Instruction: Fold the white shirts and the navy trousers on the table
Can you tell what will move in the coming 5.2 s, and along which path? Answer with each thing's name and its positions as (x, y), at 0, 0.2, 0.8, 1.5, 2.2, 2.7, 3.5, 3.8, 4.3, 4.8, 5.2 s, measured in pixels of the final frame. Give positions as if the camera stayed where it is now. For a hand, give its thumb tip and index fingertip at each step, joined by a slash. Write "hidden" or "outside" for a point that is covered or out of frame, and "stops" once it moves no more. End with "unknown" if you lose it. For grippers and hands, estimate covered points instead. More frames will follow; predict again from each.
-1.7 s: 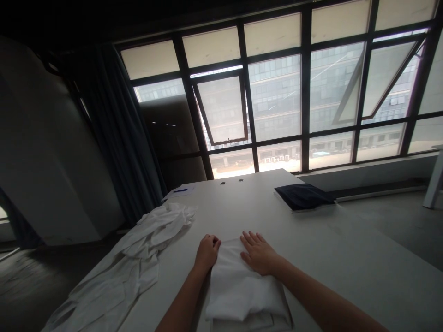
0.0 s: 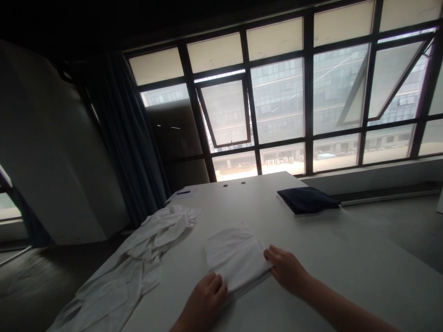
folded white shirt: (237, 260) (237, 260) (238, 261) (243, 271) (243, 271) (246, 284) (245, 281) (242, 281) (246, 281) (243, 281) (247, 280)
left hand: (226, 289)/(226, 294) (225, 290)/(225, 296) (236, 300)/(239, 306) (230, 312)/(227, 317) (242, 322)/(240, 273) (258, 313)/(253, 265) (231, 267)/(229, 256) (220, 236)/(221, 239) (222, 236)/(221, 241) (218, 238)/(219, 240) (234, 249)/(238, 237)
right hand: (276, 268)/(267, 263) (278, 264)/(269, 263) (276, 259)/(273, 264) (286, 287)/(288, 291) (261, 277)/(256, 254) (256, 293)/(248, 263) (244, 260)/(245, 240) (244, 261)/(244, 241) (253, 247)/(252, 235) (245, 256)/(243, 240) (242, 265)/(240, 240)

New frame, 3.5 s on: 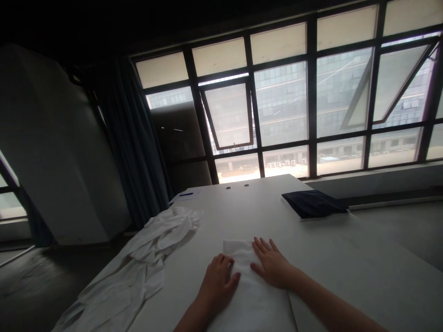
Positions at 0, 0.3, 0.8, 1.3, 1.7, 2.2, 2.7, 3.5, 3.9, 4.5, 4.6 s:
folded white shirt: (252, 288) (249, 288) (252, 288) (249, 288) (253, 287) (252, 288) (237, 278) (236, 267) stops
left hand: (237, 273)/(234, 261) (225, 240)/(225, 243) (226, 240)/(225, 245) (223, 242)/(223, 244) (240, 253)/(243, 242) (240, 267)/(229, 249) (227, 257)/(225, 253) (246, 306)/(249, 301) (238, 313)/(245, 311) (234, 326)/(237, 325) (241, 321)/(242, 317)
right hand: (251, 265)/(251, 244) (251, 267)/(249, 245) (259, 252)/(258, 240) (251, 261)/(249, 245) (249, 271)/(246, 245) (255, 255)/(256, 239) (253, 281)/(253, 278) (261, 301)/(256, 292) (266, 297)/(262, 294) (271, 301)/(269, 294) (269, 299)/(268, 293)

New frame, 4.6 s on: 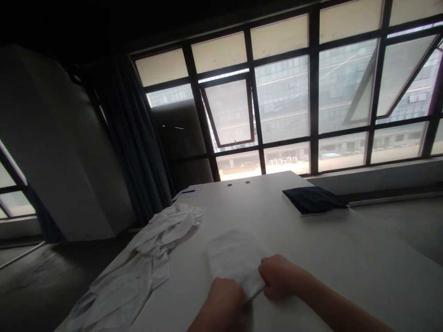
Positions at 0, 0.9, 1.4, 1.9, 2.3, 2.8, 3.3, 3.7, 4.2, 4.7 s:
folded white shirt: (238, 261) (238, 262) (258, 272) (259, 273) (262, 275) (264, 278) (257, 290) (245, 283) (251, 273) (263, 244)
left hand: (242, 309)/(242, 305) (258, 292)/(241, 258) (269, 297)/(256, 265) (262, 276)/(251, 251) (252, 275)/(238, 251) (256, 281)/(246, 258) (254, 276)/(244, 252) (236, 263)/(223, 247) (227, 259)/(227, 246) (240, 273)/(246, 262)
right hand: (269, 290)/(268, 284) (261, 261)/(253, 255) (259, 261)/(253, 245) (256, 260)/(252, 244) (267, 248)/(265, 232) (262, 246)/(263, 233) (258, 261)/(254, 244) (238, 308)/(229, 278) (251, 303)/(241, 289) (264, 270)/(263, 260)

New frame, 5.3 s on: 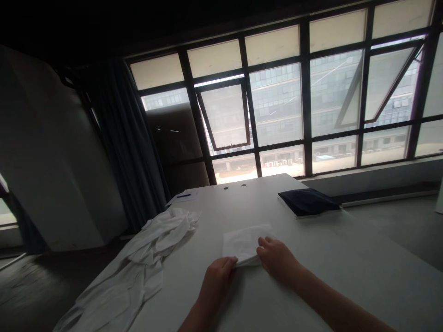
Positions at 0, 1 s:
folded white shirt: (249, 245) (292, 227)
left hand: (232, 269)/(239, 262) (237, 268)/(238, 273)
right hand: (265, 261)/(261, 260) (291, 206)/(291, 207)

